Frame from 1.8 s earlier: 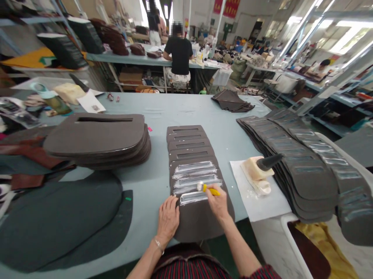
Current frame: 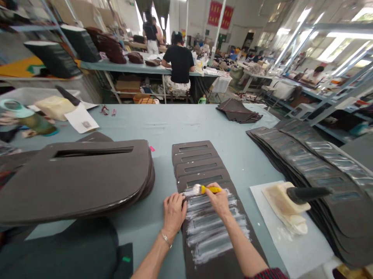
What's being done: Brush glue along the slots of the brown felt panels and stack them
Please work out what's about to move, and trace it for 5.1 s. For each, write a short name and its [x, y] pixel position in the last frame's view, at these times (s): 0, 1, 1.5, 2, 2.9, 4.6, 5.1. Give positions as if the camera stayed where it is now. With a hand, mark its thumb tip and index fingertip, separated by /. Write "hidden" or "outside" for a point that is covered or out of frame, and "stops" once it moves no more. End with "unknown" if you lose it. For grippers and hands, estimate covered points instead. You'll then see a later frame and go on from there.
yellow-handled glue brush: [206, 190] [232, 182] [211, 180] [221, 174] [223, 176] [355, 257] [330, 241]
left hand: [184, 202]/[186, 198] [183, 202]/[185, 198] [184, 199]/[186, 195] [183, 194]/[185, 190] [183, 194]/[183, 189] unknown
right hand: [208, 189]/[208, 190] [233, 181]/[233, 183] [209, 180]/[208, 181] [219, 175]/[218, 176] [221, 176]/[220, 178] [358, 253]/[350, 253] [337, 244]/[331, 242]

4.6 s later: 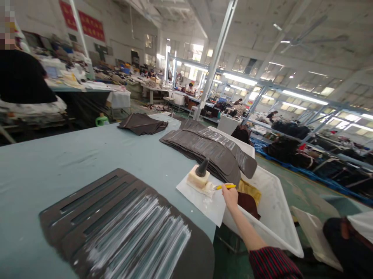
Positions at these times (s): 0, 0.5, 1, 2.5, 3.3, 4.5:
yellow-handled glue brush: [225, 187] [218, 187] [216, 197] [129, 188] [138, 190] [71, 211]
right hand: [224, 184]/[224, 186] [219, 186]/[218, 187] [216, 194]/[216, 195] [126, 190]/[128, 190] [139, 187]/[141, 187] [82, 203]/[80, 204]

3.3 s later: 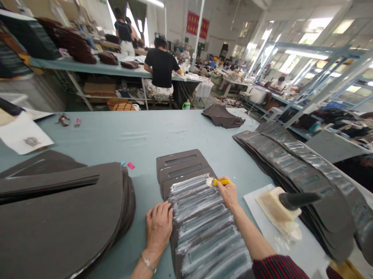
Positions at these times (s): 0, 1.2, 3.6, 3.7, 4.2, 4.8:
yellow-handled glue brush: [217, 182] [176, 172] [252, 202] [228, 187] [169, 158] [171, 158]
left hand: [172, 211]/[172, 205] [165, 184]/[167, 181] [213, 245]/[212, 233] [186, 214]/[186, 209] [159, 172]/[161, 168] [158, 167]/[160, 163]
right hand: [220, 180]/[219, 181] [182, 170]/[181, 169] [256, 202]/[253, 202] [230, 186]/[228, 186] [172, 156]/[171, 156] [175, 156]/[174, 156]

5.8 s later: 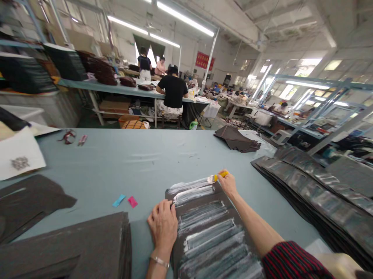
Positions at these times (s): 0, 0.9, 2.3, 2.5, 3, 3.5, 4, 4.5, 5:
yellow-handled glue brush: [218, 177] [187, 192] [219, 194] [229, 192] [189, 227] [211, 214] [233, 208] [227, 218] [245, 210]
left hand: [173, 206]/[172, 203] [173, 210]/[174, 205] [175, 222]/[177, 217] [176, 223]/[178, 218] [175, 238]/[178, 230] [177, 239]/[180, 233] [177, 241]/[179, 234] [182, 244]/[181, 245] [181, 244]/[180, 246]
right hand: [219, 176]/[218, 176] [192, 190]/[190, 189] [225, 192]/[223, 193] [229, 192]/[227, 193] [197, 221]/[194, 223] [213, 212]/[211, 214] [232, 206]/[230, 209] [231, 218]/[227, 220] [247, 210]/[245, 212]

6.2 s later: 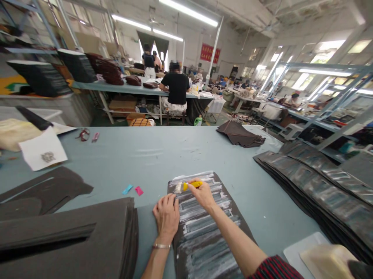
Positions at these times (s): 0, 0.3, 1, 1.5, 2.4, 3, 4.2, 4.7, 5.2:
yellow-handled glue brush: [188, 186] [216, 177] [182, 179] [219, 183] [204, 212] [207, 227] [254, 232] outside [267, 256]
left hand: [177, 200]/[177, 195] [177, 200]/[178, 195] [178, 200]/[177, 195] [170, 204]/[171, 196] [179, 246]/[182, 235] [183, 259]/[187, 245] outside/[192, 268] outside outside
right hand: [192, 184]/[190, 185] [215, 176]/[214, 177] [188, 177]/[187, 177] [220, 182]/[221, 182] [206, 211]/[205, 210] [211, 227]/[208, 226] [255, 230]/[252, 228] outside [265, 256]/[260, 257]

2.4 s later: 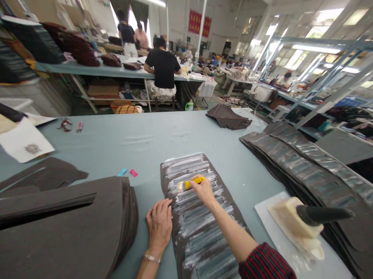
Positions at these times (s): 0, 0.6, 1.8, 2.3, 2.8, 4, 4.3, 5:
yellow-handled glue brush: [190, 184] [192, 193] [230, 194] [194, 230] [237, 208] [244, 224] [246, 238] [254, 236]
left hand: [170, 209]/[173, 202] [174, 217]/[177, 208] [178, 233]/[181, 222] [181, 249]/[185, 238] [183, 248]/[185, 238] [186, 271]/[188, 255] [186, 272]/[189, 255] outside/[191, 267]
right hand: [192, 182]/[191, 182] [195, 193]/[193, 193] [230, 192]/[229, 192] [200, 228]/[196, 229] [234, 208]/[232, 209] [245, 226]/[242, 226] [247, 239]/[244, 239] [254, 235]/[251, 233]

